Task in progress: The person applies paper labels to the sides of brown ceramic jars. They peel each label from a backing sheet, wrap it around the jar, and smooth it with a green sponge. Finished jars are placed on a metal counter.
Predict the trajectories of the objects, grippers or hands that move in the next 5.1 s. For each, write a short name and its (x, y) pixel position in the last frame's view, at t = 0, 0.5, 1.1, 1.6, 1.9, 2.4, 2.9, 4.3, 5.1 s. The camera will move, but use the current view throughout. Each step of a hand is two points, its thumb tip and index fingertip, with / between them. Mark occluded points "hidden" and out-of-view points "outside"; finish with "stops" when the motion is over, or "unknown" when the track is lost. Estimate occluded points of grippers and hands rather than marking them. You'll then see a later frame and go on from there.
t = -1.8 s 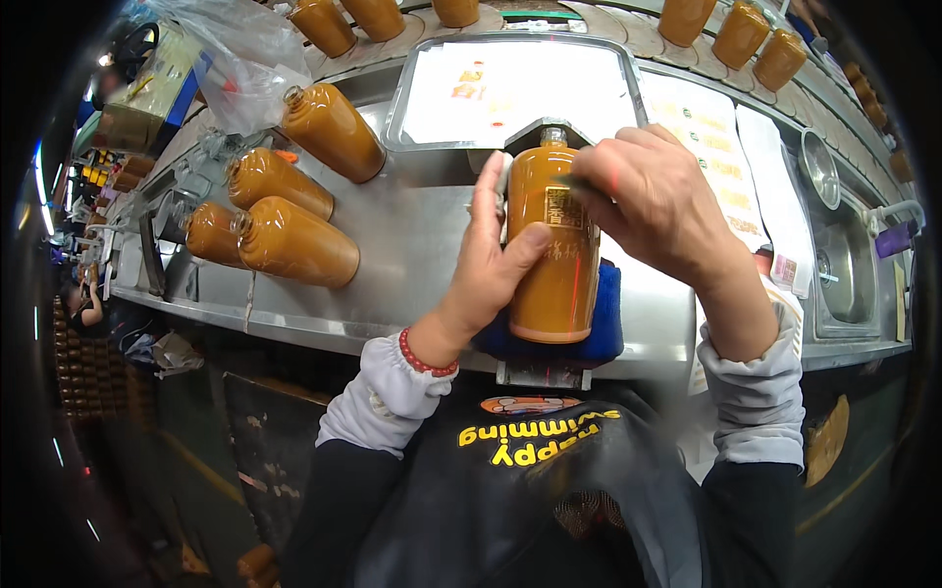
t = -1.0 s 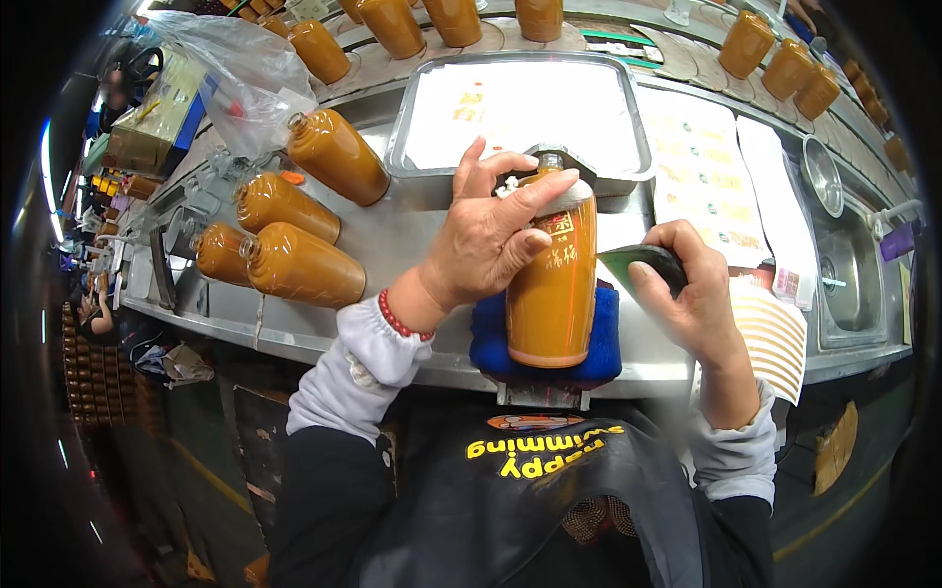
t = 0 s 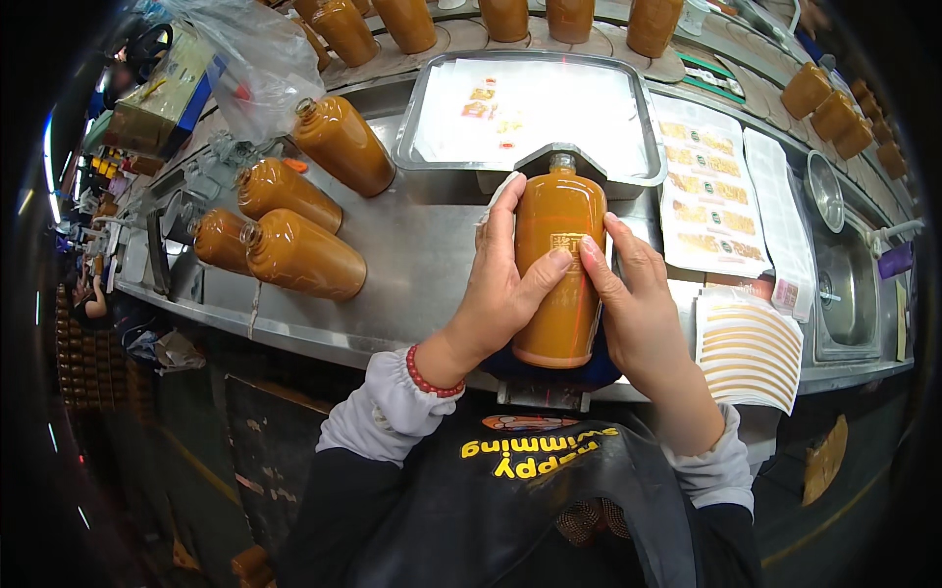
brown ceramic jar: (559, 268) (559, 268) (584, 264) stops
white wiping cloth: (492, 209) (495, 239) (525, 228) (522, 206) (518, 216) (520, 214) (513, 225) (516, 221) (514, 233)
left hand: (562, 255)/(517, 183) (534, 298)/(508, 209) (558, 292)/(533, 210) (580, 254)/(537, 185) stops
right hand: (609, 290)/(582, 242) (625, 301)/(609, 239) (638, 302)/(628, 238) (634, 303)/(605, 247) (633, 304)/(607, 246) (637, 300)/(609, 243) (644, 291)/(612, 244) (626, 330)/(625, 290) (624, 304)/(604, 253)

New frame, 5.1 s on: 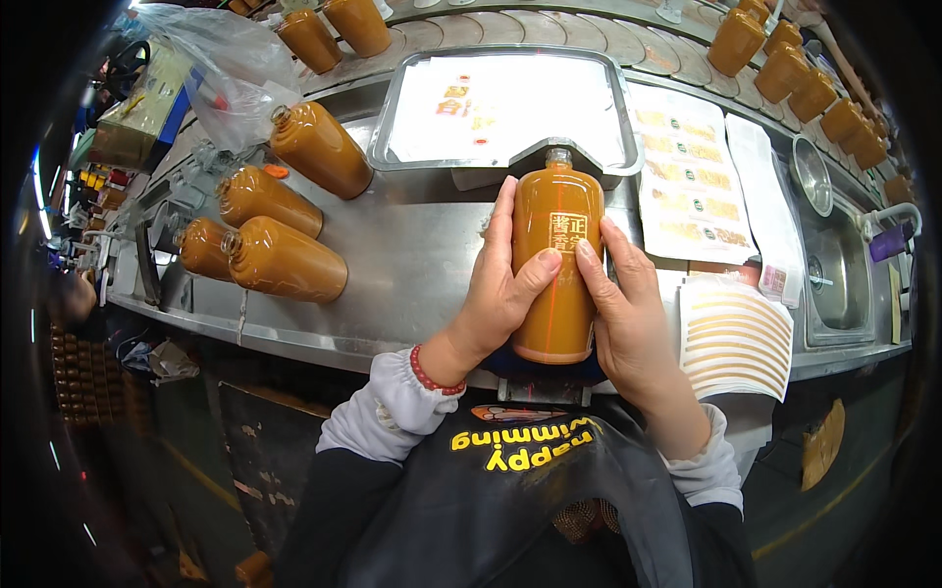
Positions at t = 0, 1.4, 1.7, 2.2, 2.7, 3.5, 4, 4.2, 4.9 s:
green scraper sponge: hidden (589, 256) (586, 163) (609, 239) hidden hidden hidden hidden (627, 356)
white wiping cloth: (487, 229) (537, 200) (498, 208) (545, 167) hidden hidden hidden hidden hidden
left hand: (554, 252)/(513, 183) (549, 242)/(546, 174) (511, 252)/(501, 186) (552, 208)/(553, 156) (509, 160)/(542, 166) (545, 144)/(560, 158) (566, 139)/(577, 151) (569, 141)/(577, 154) (484, 166)/(497, 160)
right hand: (603, 296)/(578, 246) (587, 251)/(584, 228) (575, 207)/(577, 186) (603, 235)/(607, 214) (574, 312)/(579, 302) (640, 280)/(628, 245) (623, 277)/(574, 240) (620, 289)/(561, 262) (615, 358)/(606, 338)

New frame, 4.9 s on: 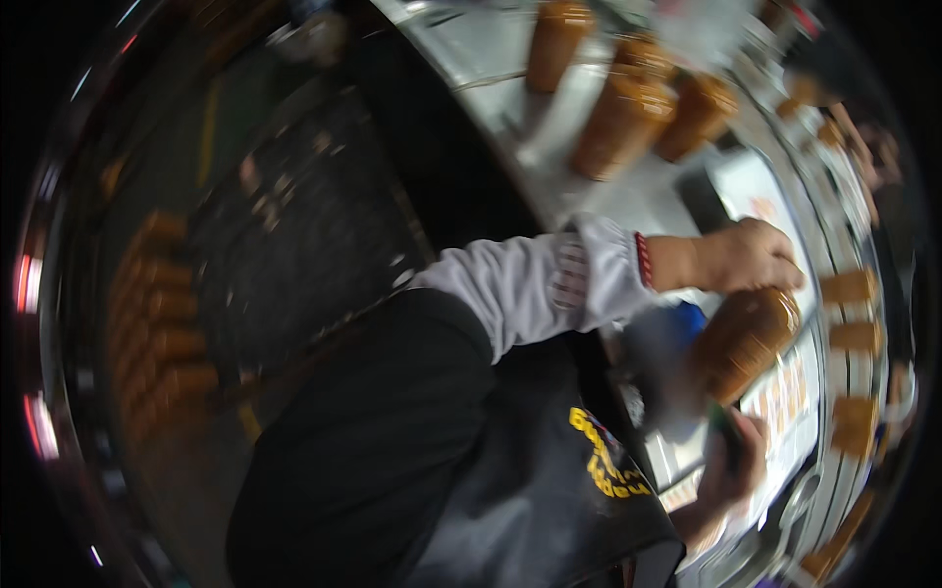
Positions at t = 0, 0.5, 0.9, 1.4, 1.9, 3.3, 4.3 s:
brown ceramic jar: (742, 343) (278, 217) (201, 271) (178, 258) (165, 262) hidden hidden
brown ceramic jar: (556, 44) (556, 44) (556, 44) (556, 44) (556, 44) (513, 27) (720, 328)
green scraper sponge: (724, 434) (661, 315) (582, 209) (520, 181) (507, 186) hidden hidden
white wiping cloth: hidden hidden hidden (141, 262) hidden hidden (763, 262)
left hand: (791, 280)/(781, 280) (232, 191)/(233, 187) (176, 257)/(175, 264) (156, 238)/(154, 248) (141, 254)/(139, 267) outside (782, 237)/(770, 259)
right hand: (711, 429)/(732, 413) (667, 309)/(669, 282) (578, 201)/(579, 176) (510, 173)/(523, 161) (498, 178)/(507, 167) (710, 369)/(707, 346) (673, 385)/(738, 365)

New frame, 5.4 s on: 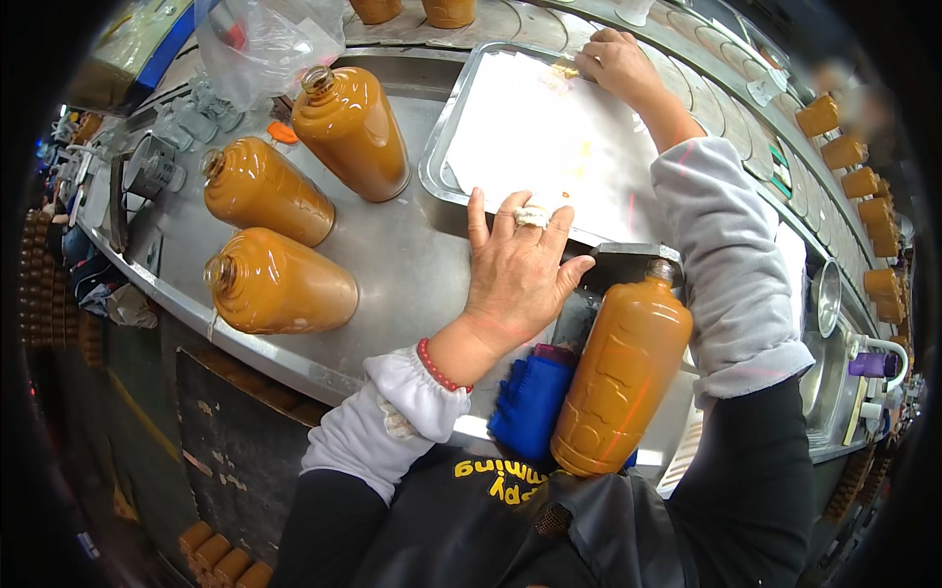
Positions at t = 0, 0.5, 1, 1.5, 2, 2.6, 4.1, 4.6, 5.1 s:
brown ceramic jar: (623, 375) (617, 367) (608, 352) stops
white wiping cloth: (531, 216) (564, 297) (555, 365) (554, 334) (556, 333) (559, 332) hidden hidden (568, 262)
gold-character label with red logo: (564, 71) (766, 351) outside (671, 445) (668, 446) (665, 442) (662, 415) (666, 422) (669, 414)
left hand: (587, 261)/(566, 206) (613, 404)/(595, 285) (579, 446)/(600, 369) (615, 382)/(591, 282) (620, 384)/(602, 280) (623, 386)/(600, 280) (617, 371)/(603, 284) (615, 378)/(605, 275) (638, 310)/(623, 267)
right hand: (575, 60)/(585, 53) (733, 213)/(747, 210) (737, 421)/(762, 426) (657, 336)/(679, 332) (654, 335)/(677, 326) (652, 334)/(672, 321) (694, 310)/(703, 276) (642, 394)/(681, 313) (636, 390)/(680, 312)

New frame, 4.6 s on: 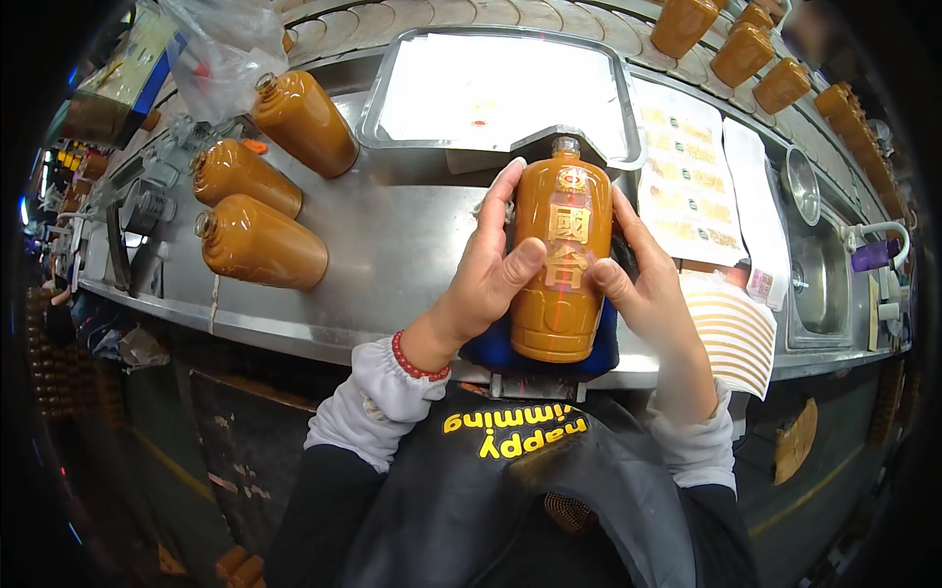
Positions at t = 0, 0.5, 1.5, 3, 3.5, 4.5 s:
green scraper sponge: hidden hidden hidden (610, 181) (619, 157) (616, 255)
white wiping cloth: hidden (480, 163) (514, 137) (544, 216) (545, 197) (539, 258)
left hand: (538, 238)/(525, 173) (552, 184)/(539, 161) (565, 161)/(572, 163) (572, 297)/(579, 229) (560, 264)/(579, 214) (557, 327)/(565, 256)
right hand: (586, 264)/(614, 193) (582, 266)/(614, 193) (582, 272)/(612, 198) (608, 179)/(605, 149) (601, 143)/(601, 126) (618, 232)/(617, 221)

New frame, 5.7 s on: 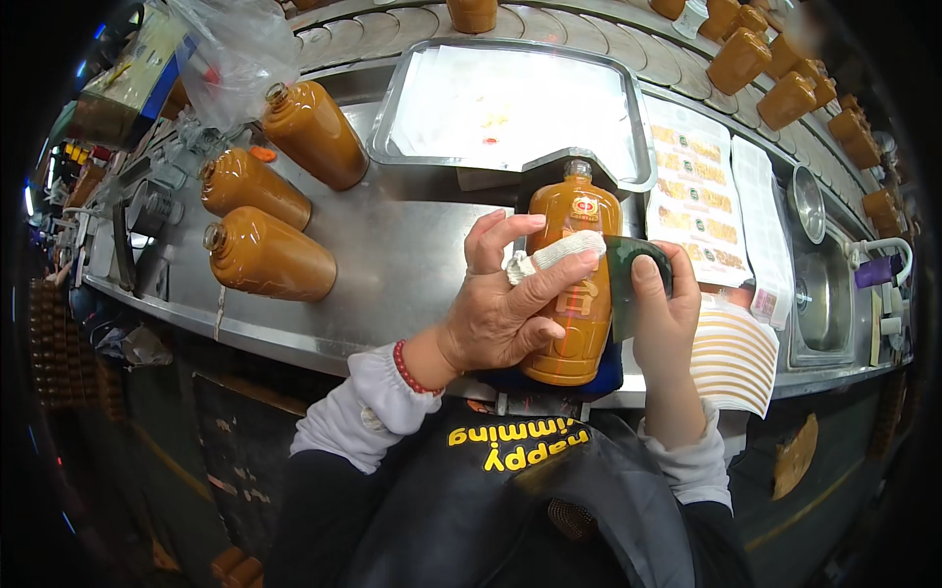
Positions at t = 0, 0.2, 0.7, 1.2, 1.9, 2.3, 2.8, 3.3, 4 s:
green scraper sponge: (633, 279) (632, 280) (573, 328) (605, 299) (625, 306) (623, 305) (677, 310) hidden hidden
white wiping cloth: (556, 256) (542, 225) (501, 275) (498, 280) (560, 263) (562, 302) (565, 224) (546, 245) (565, 241)
gold-character label with red logo: (580, 265) (579, 259) (580, 248) (581, 245) (577, 252) (572, 247) (576, 255) (570, 267) (577, 259)
gold patterned strip label: (686, 143) (686, 143) (686, 143) (686, 143) (686, 143) (686, 143) (686, 143) (674, 142) (706, 127)
left hand: (560, 314)/(577, 239) (556, 294)/(582, 229) (559, 377)/(522, 267) (565, 376)/(528, 273) (561, 345)/(588, 277) (558, 376)/(587, 320) (569, 296)/(588, 235) (550, 317)/(570, 258) (579, 318)/(597, 266)
right hand: (642, 257)/(637, 249) (640, 257)/(634, 250) (595, 328)/(595, 314) (599, 297)/(607, 278) (630, 285)/(625, 283) (628, 286)/(621, 283) (681, 286)/(680, 266) (706, 147)/(727, 143) (737, 112)/(746, 114)

